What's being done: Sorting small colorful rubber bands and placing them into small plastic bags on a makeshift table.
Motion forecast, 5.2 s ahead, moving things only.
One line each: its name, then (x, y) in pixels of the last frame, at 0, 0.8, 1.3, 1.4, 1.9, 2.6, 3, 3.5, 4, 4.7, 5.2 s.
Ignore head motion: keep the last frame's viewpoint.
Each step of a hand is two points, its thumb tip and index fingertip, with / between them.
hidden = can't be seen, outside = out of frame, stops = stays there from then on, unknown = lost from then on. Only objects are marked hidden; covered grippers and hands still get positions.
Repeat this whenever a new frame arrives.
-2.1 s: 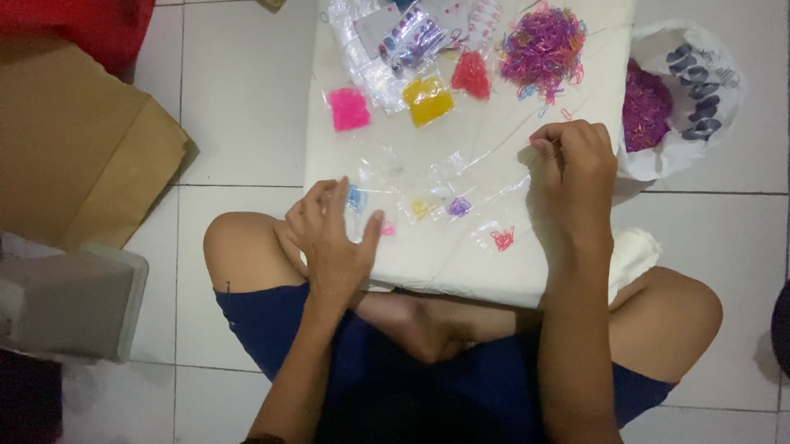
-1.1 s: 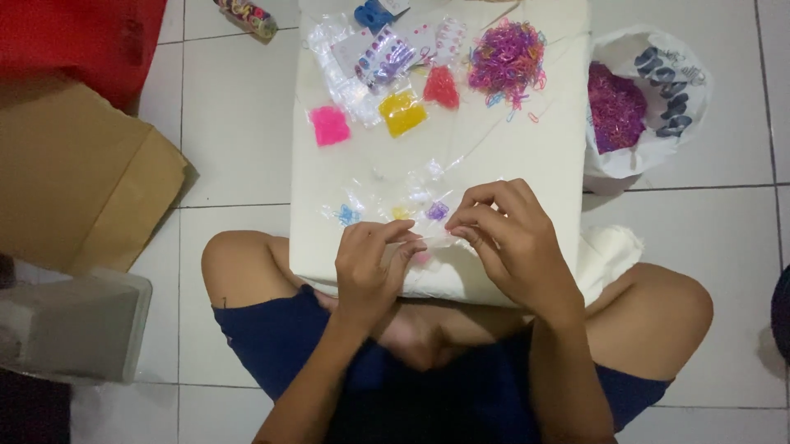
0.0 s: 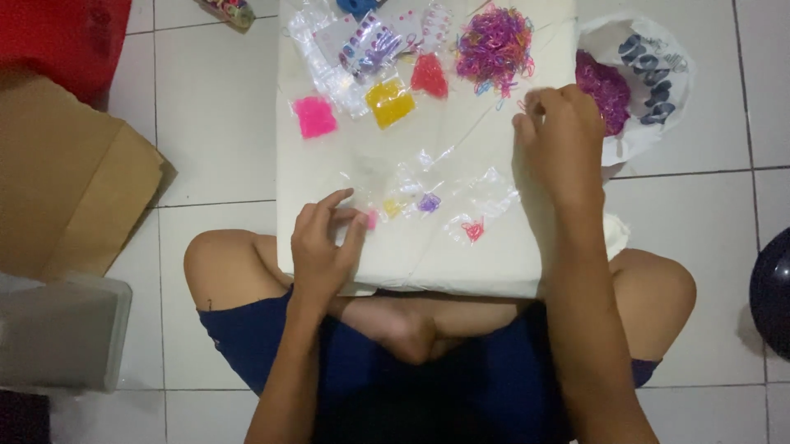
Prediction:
small clear bag of red bands: (480, 218) (484, 216) (477, 213) (474, 212) (462, 225) (471, 234) (469, 223) (465, 232) stops
red rubber band: (521, 106) (502, 198) hidden hidden hidden hidden hidden hidden hidden hidden hidden
blue rubber band: hidden hidden hidden hidden hidden hidden hidden hidden (472, 97) (480, 101) (498, 113)
left hand: (364, 217)/(352, 194) (477, 227)/(458, 194) (473, 225)/(460, 197) (473, 224)/(458, 191) (456, 229)/(444, 212) (463, 233)/(456, 204) (461, 225)/(458, 203) (460, 231)/(452, 201) (464, 233)/(455, 204) (467, 236)/(459, 208) (468, 233)/(458, 211)
right hand: (519, 119)/(526, 103) (504, 197)/(506, 196) (509, 191)/(506, 188) (504, 193)/(502, 191) (497, 201)/(493, 200) (494, 200)/(490, 205) (510, 134)/(510, 121) (479, 95)/(484, 88) (489, 98)/(490, 96) (480, 104)/(488, 98) (503, 117)/(505, 120)

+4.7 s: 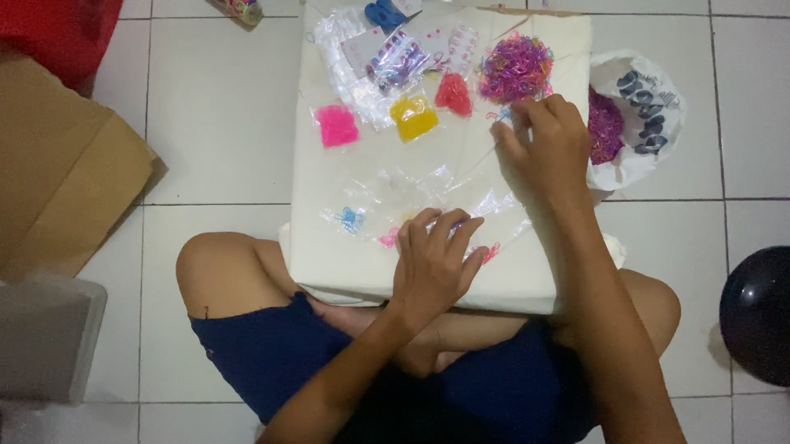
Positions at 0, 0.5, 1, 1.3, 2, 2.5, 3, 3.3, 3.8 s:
small clear bag of blue bands: (353, 216) (353, 216) (353, 216) (333, 208) (449, 239) (465, 244) (468, 250) (460, 244) (379, 192)
blue rubber band: (505, 115) (523, 127) (522, 158) (522, 160) (479, 224) hidden hidden hidden hidden
left hand: (486, 246)/(480, 218) (488, 243)/(479, 221) (359, 201)/(338, 181) (341, 192)/(329, 186) (440, 239)/(428, 217) (461, 246)/(442, 215) (455, 255)/(454, 245) (438, 245)/(437, 249) (352, 186)/(361, 196)
right hand: (506, 117)/(513, 113) (529, 132)/(529, 135) (538, 158)/(525, 158) (537, 159)/(524, 161) (485, 220)/(483, 221) (494, 231)/(493, 229) (499, 228)/(498, 240) (505, 206)/(495, 212) (519, 131)/(535, 125)

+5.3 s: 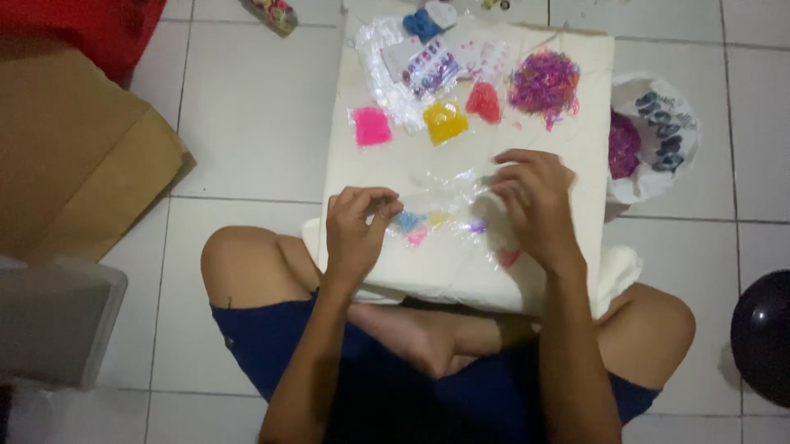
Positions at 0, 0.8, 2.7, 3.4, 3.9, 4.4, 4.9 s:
small clear bag of red bands: (507, 255) (507, 255) (507, 255) (507, 255) (507, 255) (507, 255) (524, 240)
small clear bag of blue bands: (417, 212) (418, 209) (396, 198) (391, 184) (401, 196) stops
red rubber band: (516, 125) (516, 125) (516, 125) (516, 125) (518, 127) (553, 201) (543, 222)
left hand: (401, 202)/(395, 199) (399, 201)/(397, 201) (374, 190)/(372, 188) (390, 193)/(388, 184) (379, 194)/(380, 162) (494, 236)/(476, 208) (523, 251)/(511, 218)
right hand: (502, 172)/(500, 180) (460, 185)/(457, 187) unknown

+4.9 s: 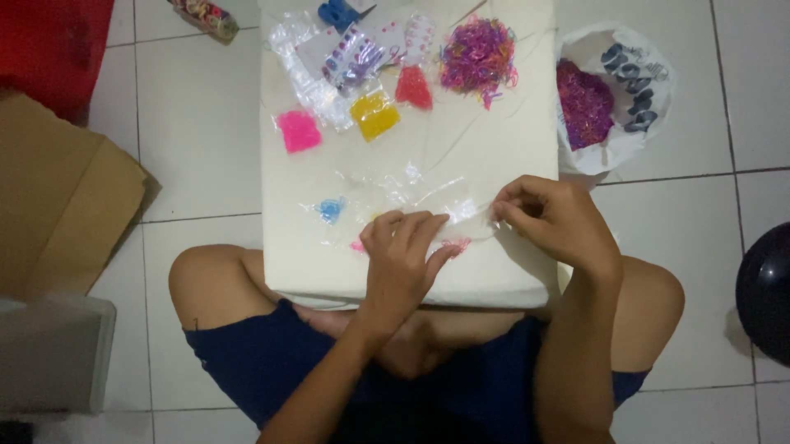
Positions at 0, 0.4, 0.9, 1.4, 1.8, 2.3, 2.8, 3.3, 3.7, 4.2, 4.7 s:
small clear bag of red bands: (467, 236) (465, 233) (475, 240) (486, 235) stops
magenta rubber band: hidden hidden hidden hidden hidden (483, 110) (480, 119) (480, 118) (484, 122) (494, 127) (487, 135)
left hand: (464, 247)/(448, 214) (462, 245)/(447, 213) (467, 251)/(445, 212) (452, 257)/(441, 247) (436, 233)/(423, 209) (442, 222)/(423, 186) stops
right hand: (501, 210)/(501, 205) (500, 209)/(490, 208) (494, 215)/(492, 208) (503, 198)/(504, 195) (501, 175)/(511, 149) (485, 121)/(487, 116) (494, 133)/(497, 115) (490, 122)/(490, 118) (499, 115)/(499, 117) (498, 122)/(497, 113) (499, 137)/(495, 131)

